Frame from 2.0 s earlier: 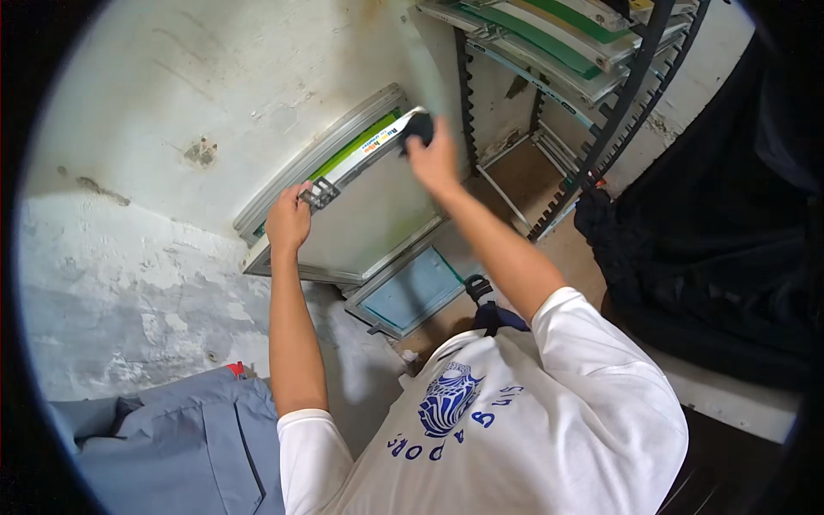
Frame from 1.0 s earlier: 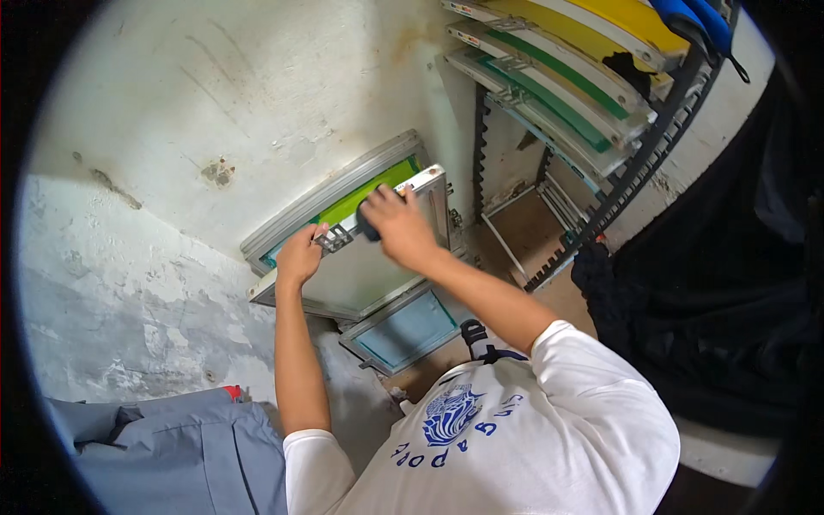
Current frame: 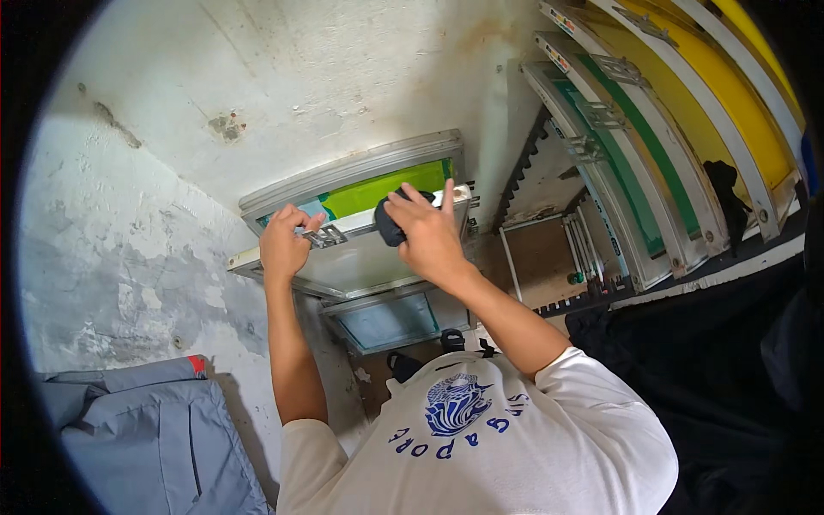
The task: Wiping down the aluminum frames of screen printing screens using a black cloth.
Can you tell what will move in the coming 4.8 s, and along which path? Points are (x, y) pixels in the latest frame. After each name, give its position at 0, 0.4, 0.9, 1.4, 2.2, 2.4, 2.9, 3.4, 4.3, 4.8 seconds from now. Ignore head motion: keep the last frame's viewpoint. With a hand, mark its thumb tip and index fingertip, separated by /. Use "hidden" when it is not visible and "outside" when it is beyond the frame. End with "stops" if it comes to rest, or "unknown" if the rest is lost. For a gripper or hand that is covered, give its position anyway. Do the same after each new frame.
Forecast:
black cloth: (390, 221) (446, 204) (445, 201) (428, 181) (406, 189) (393, 194) (407, 202) (326, 221) (345, 249) (361, 240)
aluminum printing screen with pale mesh: (363, 259) (376, 257) (380, 260) (386, 266) (396, 263) (398, 258) (398, 258) (389, 257) (386, 264) (394, 260)
left hand: (321, 217)/(306, 229) (327, 221)/(317, 227) (340, 219)/(329, 227) (357, 199)/(356, 196) (374, 197)/(379, 190) (387, 204)/(375, 209) (380, 220)/(390, 194) (305, 241)/(314, 222) (352, 281)/(339, 270) (364, 254)/(359, 233)
right hand: (412, 236)/(389, 206) (459, 215)/(438, 194) (467, 210)/(440, 192) (434, 188)/(417, 178) (402, 182)/(403, 196) (391, 210)/(402, 214) (416, 170)/(417, 162) (401, 166)/(408, 166) (370, 195)/(379, 194) (387, 183)/(393, 182)

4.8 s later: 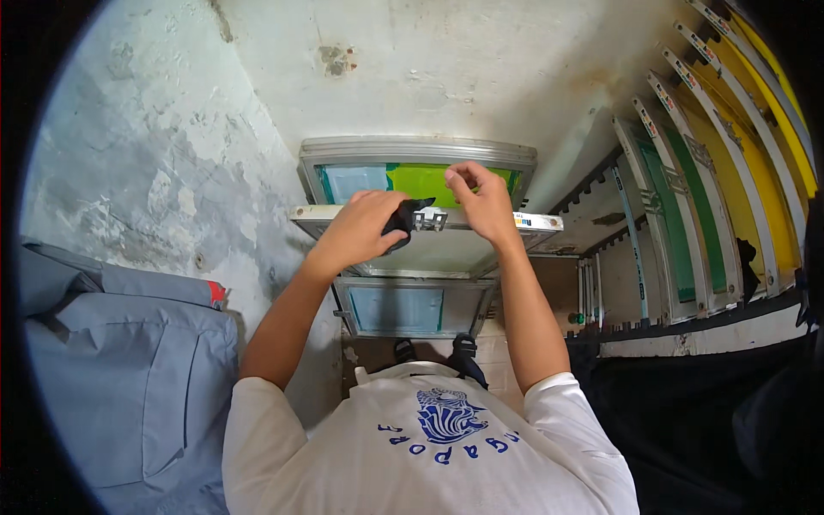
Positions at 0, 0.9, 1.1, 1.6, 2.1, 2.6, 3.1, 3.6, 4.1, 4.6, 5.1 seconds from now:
black cloth: (403, 220) (398, 211) (416, 211) (421, 216) (391, 209) (409, 204) (361, 202) (349, 201) (344, 201) (356, 190) (385, 208)
left hand: (401, 234)/(402, 213) (379, 227)/(383, 192) (406, 235)/(409, 191) (439, 232)/(426, 204) (379, 201)/(378, 186) (411, 223)/(410, 183) (366, 205)/(357, 180) (352, 205)/(344, 183) (337, 210)/(344, 180) (350, 203)/(360, 168) (384, 229)/(391, 181)
right hand: (447, 174)/(450, 175) (467, 171)/(468, 173) (464, 171)/(467, 173) (464, 170)/(466, 172) (466, 170)/(467, 172) (470, 165)/(473, 167) (486, 154)/(484, 158) (482, 161)/(482, 162) (486, 157)/(483, 160) (486, 158)/(483, 162) (479, 166)/(481, 167)

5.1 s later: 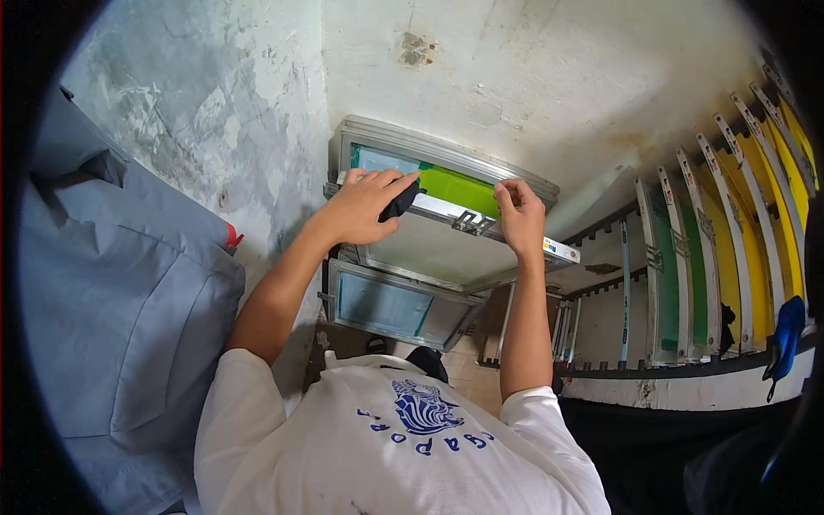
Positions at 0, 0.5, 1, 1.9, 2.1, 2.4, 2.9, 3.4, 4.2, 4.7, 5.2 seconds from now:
black cloth: (400, 202) (406, 193) (400, 194) (403, 198) (401, 199) (397, 201) (402, 200) (392, 198) (392, 203) (381, 198) (370, 194)
left hand: (395, 222)/(414, 178) (392, 207)/(411, 175) (389, 209)/(413, 175) (397, 212)/(412, 182) (397, 215)/(413, 184) (380, 214)/(415, 181) (391, 213)/(411, 186) (375, 205)/(409, 180) (386, 214)/(402, 184) (370, 211)/(394, 184) (361, 209)/(380, 180)
right hand: (499, 187)/(499, 188) (501, 184)/(502, 185) (502, 181)/(502, 183) (502, 186)/(503, 187) (502, 186)/(503, 187) (501, 188)/(501, 189) (497, 189)/(500, 189) (496, 187)/(499, 188) (491, 188)/(495, 188) (483, 187)/(488, 187) (469, 185)/(474, 184)

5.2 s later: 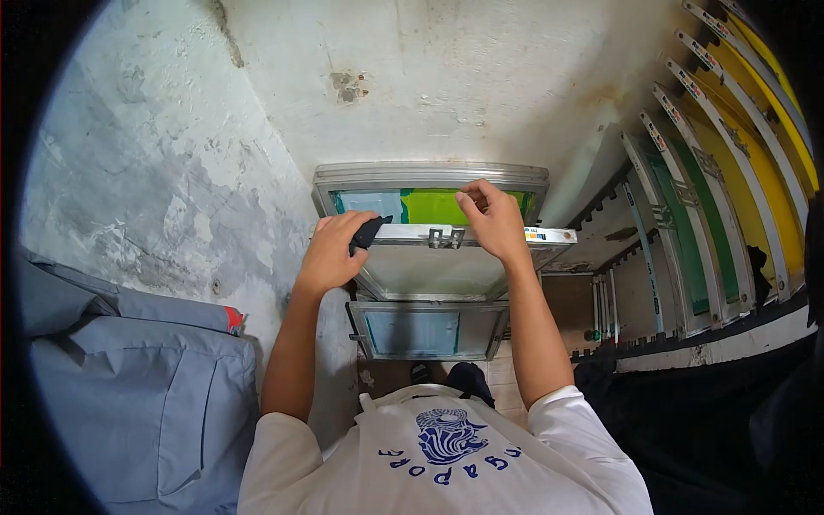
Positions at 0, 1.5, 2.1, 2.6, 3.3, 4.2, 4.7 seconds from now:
black cloth: (367, 233) (334, 236) (367, 230) (375, 226) (357, 224) (286, 228) (261, 231)
aluminum printing screen with pale mesh: (436, 268) (423, 269) (435, 266) (438, 265) (431, 264) (425, 266) (416, 265)
left hand: (363, 250)/(373, 218) (331, 255)/(346, 215) (361, 249)/(377, 209) (370, 244)/(386, 204) (342, 237)/(369, 201) (273, 248)/(286, 209) (250, 254)/(252, 217)
right hand: (459, 196)/(465, 193) (417, 213)/(421, 209) (455, 196)/(461, 190) (464, 191)/(471, 185) (450, 186)/(460, 181) (420, 197)/(426, 194) (413, 195)/(419, 192)

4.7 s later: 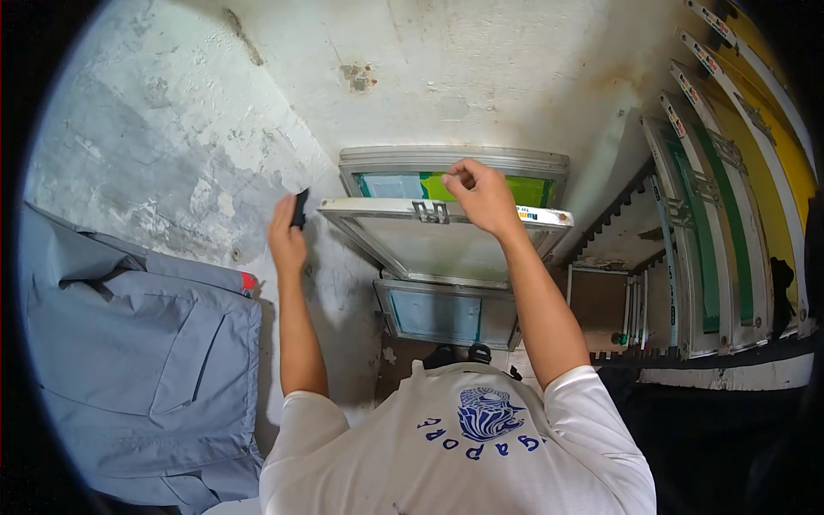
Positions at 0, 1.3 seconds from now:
black cloth: (300, 209) (411, 198)
left hand: (289, 229)/(292, 195) (402, 207)/(420, 180)

